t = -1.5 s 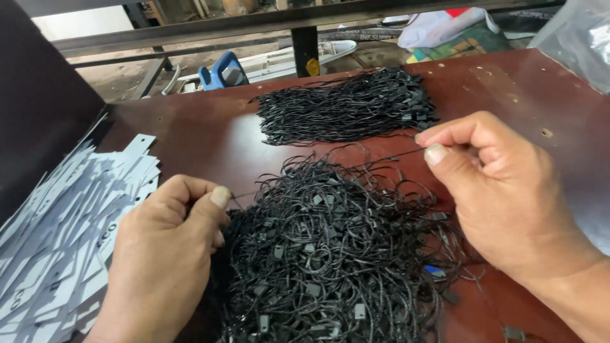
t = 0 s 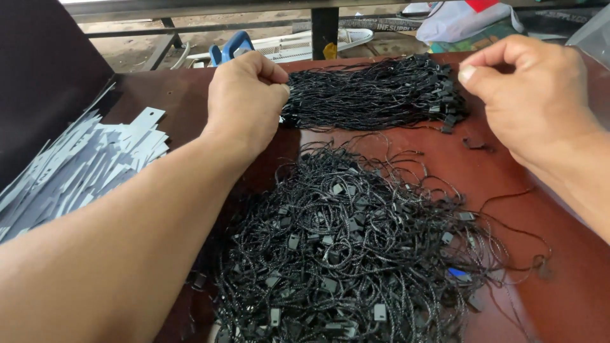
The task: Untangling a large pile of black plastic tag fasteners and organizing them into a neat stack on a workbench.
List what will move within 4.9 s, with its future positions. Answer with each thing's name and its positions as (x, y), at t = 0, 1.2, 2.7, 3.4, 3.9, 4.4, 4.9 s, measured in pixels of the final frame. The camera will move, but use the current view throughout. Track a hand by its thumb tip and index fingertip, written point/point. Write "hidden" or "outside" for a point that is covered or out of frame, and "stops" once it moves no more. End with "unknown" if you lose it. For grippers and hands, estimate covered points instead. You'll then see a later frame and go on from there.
black string tag fastener: hidden hidden (427, 153) (434, 168) (431, 162) (417, 161) (404, 167)
left hand: (276, 92)/(286, 87) (322, 166)/(335, 173) (405, 156)/(402, 179) (420, 162)/(416, 157) (413, 148)/(403, 167) (396, 167)/(382, 195) (380, 183)/(368, 202)
right hand: (466, 72)/(465, 72) (394, 176)/(377, 170) (444, 144)/(438, 126) (425, 127)/(419, 153) (430, 123)/(411, 146) (425, 144)/(426, 159) (429, 164)/(418, 160)

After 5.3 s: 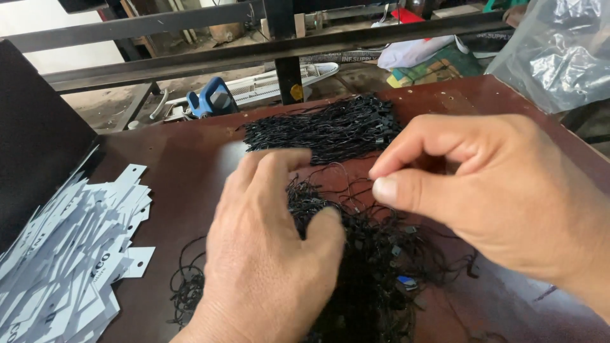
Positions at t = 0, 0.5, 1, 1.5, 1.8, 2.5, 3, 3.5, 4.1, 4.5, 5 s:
black string tag fastener: (348, 193) (378, 155) (363, 188) (420, 180) (383, 194) (331, 187) (326, 190) (329, 196) (333, 201) (334, 196) (332, 196)
left hand: (322, 219)/(311, 171) (326, 180)/(334, 205) (285, 191)/(282, 187) (409, 204)/(387, 160) (394, 209)/(386, 234) (238, 193)/(239, 214) (230, 198)/(236, 214) (234, 205)/(243, 221) (244, 213)/(249, 230) (242, 212)/(248, 230) (235, 201)/(244, 218)
right hand: (380, 177)/(380, 182) (432, 138)/(438, 136) (432, 176)/(417, 163) (414, 183)/(424, 160) (399, 164)/(411, 169) (427, 174)/(406, 168) (427, 176)/(414, 169) (423, 184)/(418, 184) (424, 186)/(418, 189) (430, 179)/(423, 182) (433, 178)/(426, 183)

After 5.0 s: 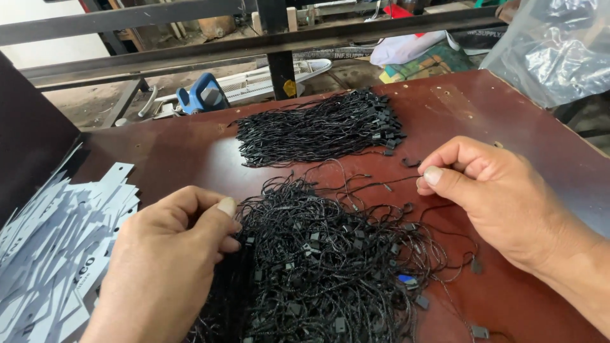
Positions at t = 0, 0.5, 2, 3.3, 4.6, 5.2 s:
black string tag fastener: (329, 193) (329, 194) (323, 144) (315, 116) hidden hidden
left hand: (227, 200)/(237, 218) (233, 205)/(238, 222) (227, 155)/(226, 168) (242, 130)/(247, 135) (340, 229)/(328, 213) (338, 228)/(325, 212)
right hand: (432, 174)/(425, 179) (428, 175)/(420, 182) (426, 131)/(414, 146) (386, 103)/(381, 107) (415, 222)/(407, 211) (458, 265)/(477, 261)

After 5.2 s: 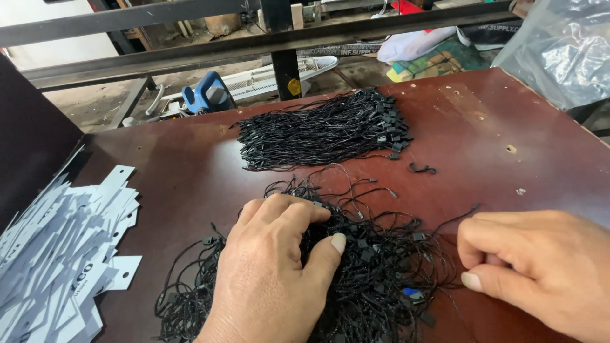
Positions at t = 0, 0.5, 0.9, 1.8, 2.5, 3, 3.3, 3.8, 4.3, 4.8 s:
black string tag fastener: hidden hidden hidden hidden hidden (426, 286) (438, 269) (432, 217) (428, 184) (375, 181)
left hand: (337, 237)/(324, 219) (337, 238)/(325, 222) (363, 243)/(346, 213) (371, 267)/(360, 257) (370, 264)/(360, 259) (370, 264)/(361, 252) (404, 287)/(382, 220) (384, 261)/(383, 259) (478, 212)/(467, 203) (360, 162)/(368, 201)
right hand: (465, 275)/(486, 271) (483, 276)/(476, 277) (467, 240)/(452, 258) (423, 308)/(420, 294) (431, 317)/(436, 304) (435, 296)/(441, 290) (437, 264)/(427, 275) (455, 182)/(450, 179) (473, 136)/(449, 126) (454, 189)/(416, 158)

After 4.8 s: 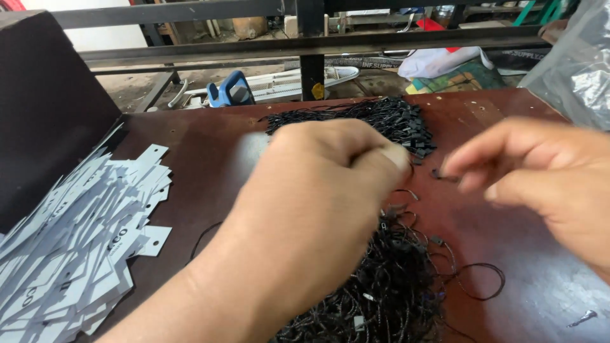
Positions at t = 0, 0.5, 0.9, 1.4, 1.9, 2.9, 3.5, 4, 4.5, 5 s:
black string tag fastener: (411, 171) (413, 144) (380, 166) (373, 197) (422, 211) (363, 166) (351, 163) (343, 118) (346, 121) hidden
left hand: (398, 153)/(402, 189) (332, 122)/(325, 157) (280, 128)/(293, 172) (252, 161)/(257, 216) (384, 241)/(327, 199) (264, 168)/(268, 187) (260, 157)/(253, 186) (264, 125)/(269, 134) (269, 124)/(268, 126) (363, 248)/(353, 220)
right hand: (476, 195)/(440, 163) (463, 155)/(446, 166) (481, 161)/(464, 154) (488, 173)/(472, 174) (503, 175)/(501, 156) (465, 169)/(461, 162) (442, 163)/(442, 164) (420, 112)/(416, 114) (423, 114)/(415, 110) (450, 273)/(462, 285)

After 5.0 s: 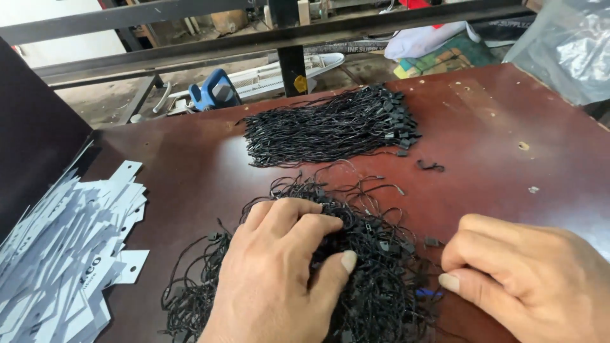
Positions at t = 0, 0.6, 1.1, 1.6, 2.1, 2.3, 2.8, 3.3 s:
black string tag fastener: hidden hidden hidden (421, 264) (427, 252) (415, 249) (436, 202) (440, 157)
left hand: (348, 255)/(336, 224) (337, 243)/(318, 223) (332, 266)/(315, 268) (357, 289)/(319, 258) (402, 267)/(399, 252) (376, 261)/(374, 260) (338, 238)/(336, 258) (445, 197)/(416, 142)
right hand: (444, 269)/(458, 279) (434, 241)/(420, 234) (415, 272)/(405, 260) (429, 257)/(400, 253) (437, 241)/(422, 235) (426, 241)/(415, 235) (475, 147)/(455, 130) (460, 125)/(430, 133)

